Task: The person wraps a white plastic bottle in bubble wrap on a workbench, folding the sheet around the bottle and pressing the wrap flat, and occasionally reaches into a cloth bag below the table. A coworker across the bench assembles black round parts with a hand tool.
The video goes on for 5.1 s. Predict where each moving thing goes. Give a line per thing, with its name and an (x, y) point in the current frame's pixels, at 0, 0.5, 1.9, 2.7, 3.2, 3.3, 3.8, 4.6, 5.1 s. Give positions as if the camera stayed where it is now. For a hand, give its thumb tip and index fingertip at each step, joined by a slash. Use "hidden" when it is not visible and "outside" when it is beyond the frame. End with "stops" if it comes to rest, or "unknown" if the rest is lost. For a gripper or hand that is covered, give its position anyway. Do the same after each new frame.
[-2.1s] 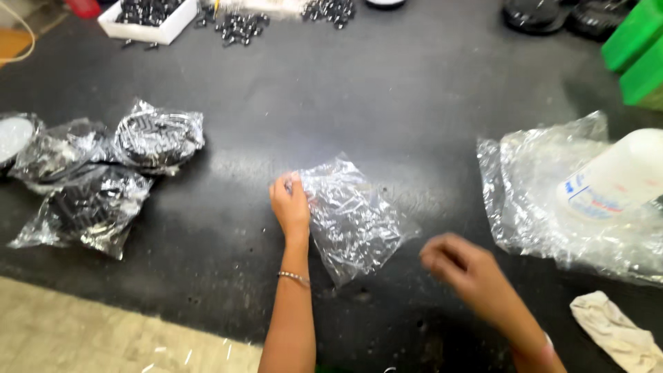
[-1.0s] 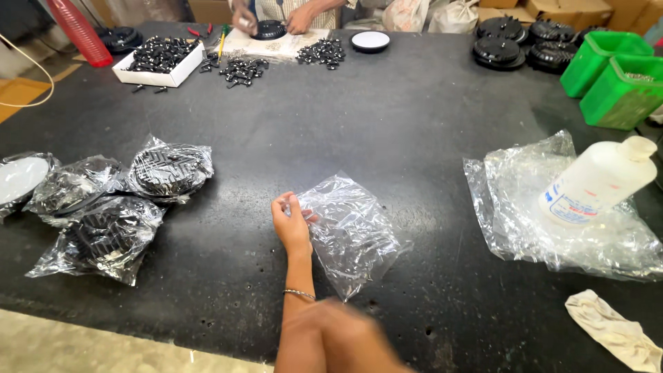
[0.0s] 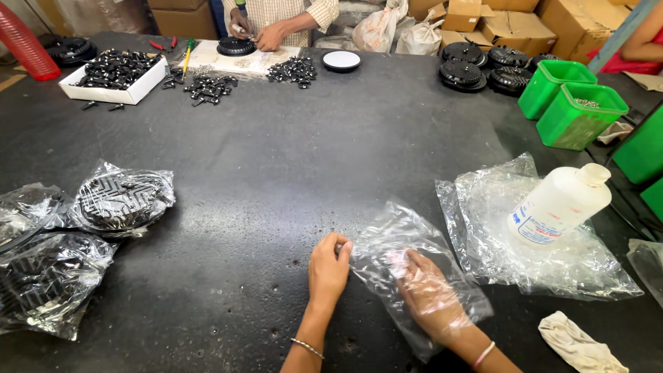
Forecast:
clear plastic bag: (416, 275) (405, 258) (381, 280) (335, 256) (345, 262) (341, 264) (347, 270) (342, 271) (366, 230)
left hand: (348, 244)/(342, 242) (339, 252)/(334, 245) (350, 249)/(351, 233) (330, 233)/(328, 218) (347, 242)/(335, 221) (349, 243)/(335, 221) (351, 245)/(335, 221) (358, 256)/(332, 222) (339, 233)/(306, 210)
right hand: (401, 286)/(395, 262) (375, 238)/(382, 209) (331, 297)/(326, 273) (306, 292)/(296, 253) (386, 279)/(388, 245) (398, 283)/(398, 254) (388, 346)/(388, 340) (397, 257)/(405, 237) (428, 237)/(433, 236)

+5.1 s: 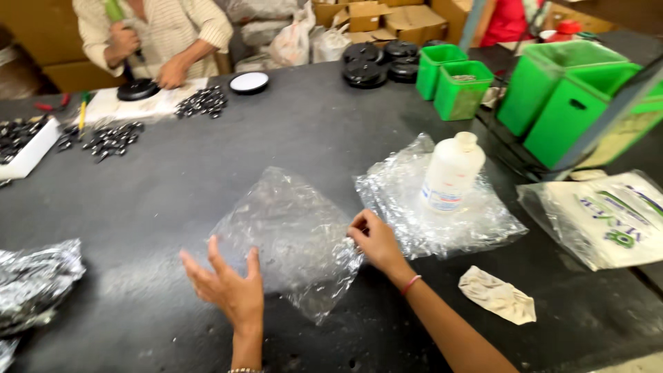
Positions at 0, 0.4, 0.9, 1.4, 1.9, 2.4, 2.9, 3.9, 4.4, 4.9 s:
clear plastic bag: (290, 240) (366, 210) (409, 206) (432, 208) (422, 209) hidden hidden hidden hidden hidden
white plastic bottle: (453, 174) (453, 174) (456, 170) (458, 147) (442, 172) stops
left hand: (263, 251)/(222, 238) (339, 214)/(316, 206) (365, 199)/(338, 180) (403, 187)/(360, 168) (362, 218)/(334, 192) outside outside outside outside outside
right hand: (351, 231)/(356, 228) (421, 195)/(433, 191) (446, 159)/(489, 124) (442, 145)/(486, 109) (487, 178)/(537, 143) outside outside outside outside outside

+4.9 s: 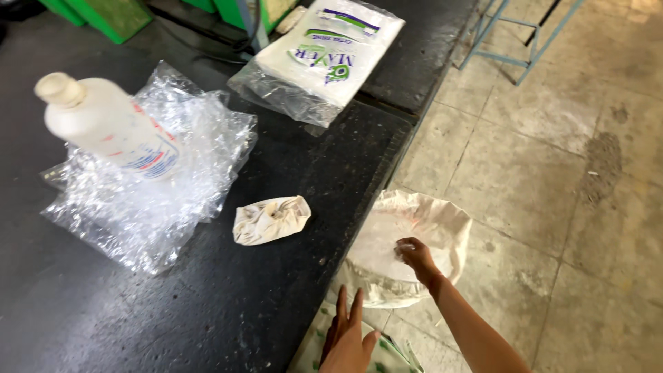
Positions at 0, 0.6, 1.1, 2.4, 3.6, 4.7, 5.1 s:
clear plastic bag: hidden (421, 200) (249, 295) outside outside outside (83, 365)
clear plastic bag: hidden (500, 196) (330, 187) hidden hidden hidden hidden
left hand: (376, 334)/(359, 292) (393, 340)/(374, 293) (241, 296)/(234, 276) outside outside outside outside
right hand: (392, 242)/(389, 232) (479, 186)/(475, 177) (364, 182)/(358, 166) (182, 140)/(182, 110) (79, 298)/(84, 317) outside outside

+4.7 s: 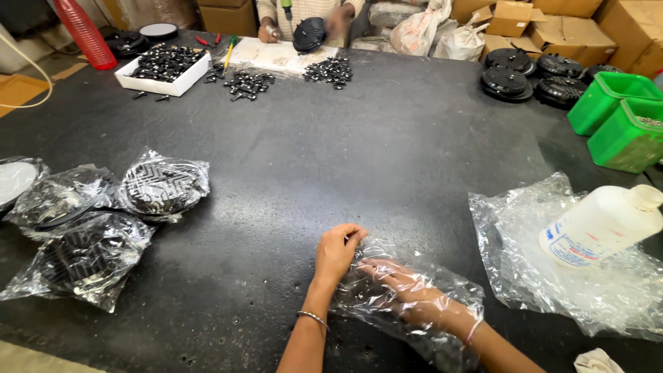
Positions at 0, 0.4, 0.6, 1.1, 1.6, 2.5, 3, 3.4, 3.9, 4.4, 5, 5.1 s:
clear plastic bag: (409, 300) (409, 284) (409, 283) (387, 265) (342, 264) (352, 269) (338, 267) (337, 268) (366, 269) (423, 243) (528, 256) (524, 254)
left hand: (363, 233)/(360, 232) (354, 230)/(341, 219) (340, 253)/(330, 250) (317, 241)/(312, 241) (354, 234)/(347, 208) (360, 241)/(344, 216) (329, 235)/(310, 213) (330, 236)/(310, 214) (333, 241)/(304, 217) (384, 199)/(384, 193) (569, 272)/(536, 226) (564, 270)/(535, 225)
right hand: (382, 311)/(362, 272) (371, 274)/(371, 233) (373, 263)/(376, 230) (344, 280)/(350, 235) (362, 301)/(368, 253) (400, 348)/(385, 343) (393, 270)/(401, 258) (378, 263)/(371, 248) (443, 264)/(438, 265) (528, 270)/(511, 253) (621, 243)/outside (600, 228)/outside

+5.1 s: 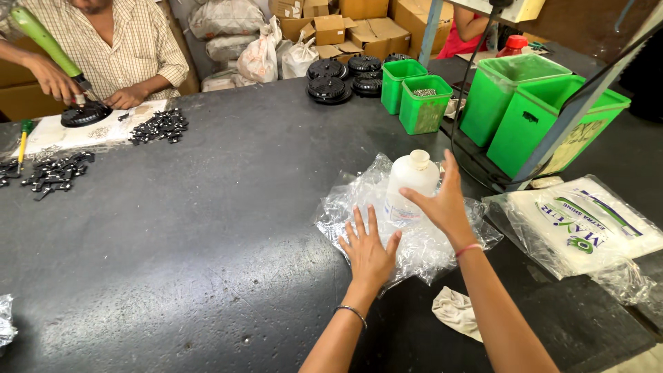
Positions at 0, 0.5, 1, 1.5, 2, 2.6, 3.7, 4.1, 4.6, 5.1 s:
clear plastic bag: (379, 230) (393, 224) (387, 230) (374, 233) hidden hidden hidden hidden hidden hidden
clear plastic bag: (624, 282) (624, 282) (624, 282) (624, 282) (538, 208) (292, 293) (262, 274) (269, 272) (274, 277) (267, 284)
white plastic bottle: (411, 188) (473, 141) (415, 180) stops
left hand: (400, 234)/(369, 206) (413, 236)/(394, 202) (416, 238)/(397, 215) (287, 295)/(277, 262) (249, 293)/(242, 276) (254, 291)/(265, 284) (228, 298)/(194, 281) (245, 302)/(217, 262) (225, 295)/(219, 283) (213, 294)/(215, 295)
right hand: (405, 190)/(450, 151) (459, 143)/(516, 107) (403, 175)/(437, 145) (571, 230)/(613, 220) (583, 226)/(588, 225) (297, 273)/(296, 269) (306, 275)/(306, 272) (307, 269)/(300, 273) (314, 266)/(314, 264) (298, 289)/(280, 276)

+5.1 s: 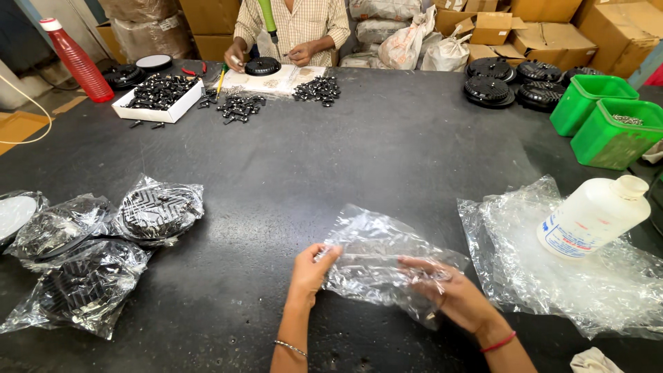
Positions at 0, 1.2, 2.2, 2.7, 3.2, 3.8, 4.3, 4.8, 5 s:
clear plastic bag: (388, 261) (340, 271) (333, 272) (332, 272) (336, 276) (337, 278) (380, 241) (503, 247) (515, 255)
left hand: (340, 250)/(338, 251) (275, 256)/(272, 253) (337, 253)/(318, 230) (337, 250)/(316, 229) (339, 249)/(315, 229) (325, 249)/(299, 229) (349, 250)/(331, 229) (480, 248)/(462, 216) (488, 249)/(470, 212)
right hand: (424, 279)/(407, 260) (352, 314)/(360, 260) (404, 257)/(397, 253) (364, 336)/(347, 298) (385, 280)/(381, 286) (395, 262)/(417, 245) (436, 242)/(441, 245) (604, 231)/(649, 227) (577, 209)/outside

